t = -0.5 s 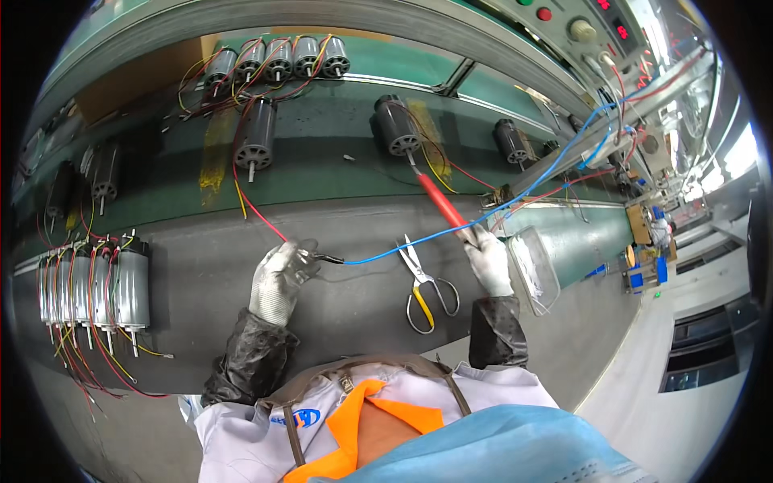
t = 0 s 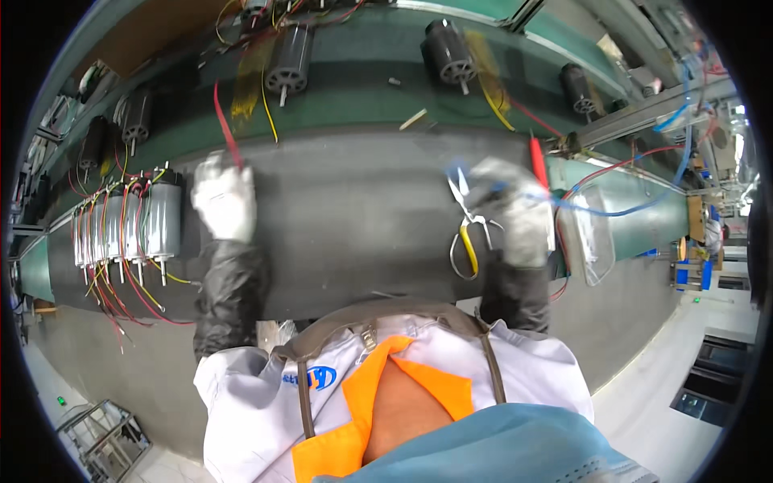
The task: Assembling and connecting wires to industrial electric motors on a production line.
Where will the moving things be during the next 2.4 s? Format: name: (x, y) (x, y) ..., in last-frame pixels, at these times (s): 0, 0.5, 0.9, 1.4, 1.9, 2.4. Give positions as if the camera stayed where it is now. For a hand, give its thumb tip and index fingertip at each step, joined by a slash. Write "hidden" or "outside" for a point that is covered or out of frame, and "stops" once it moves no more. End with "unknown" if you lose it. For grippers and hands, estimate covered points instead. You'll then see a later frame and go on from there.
grey cylindrical motor with lead wires: (449, 53) (427, 53) (426, 50) (347, 200) (335, 218) (323, 232)
blue test lead with black clip: (489, 184) (495, 195) (499, 203) (504, 215) stops
yellow-handled scissors: (469, 221) (464, 232) (499, 230) stops
red and black motor lead wires: (226, 127) (200, 168) stops
left hand: (244, 175)/(234, 174) (451, 242)/(463, 222) (429, 166)/(412, 155) (358, 182)/(350, 142) (314, 180)/(311, 220) (296, 182)/(294, 195)
right hand: (489, 187)/(465, 180) (448, 90)/(458, 60) (433, 82)/(443, 60) (376, 233)/(366, 180) (272, 306)/(282, 292) (580, 208)/(574, 203)

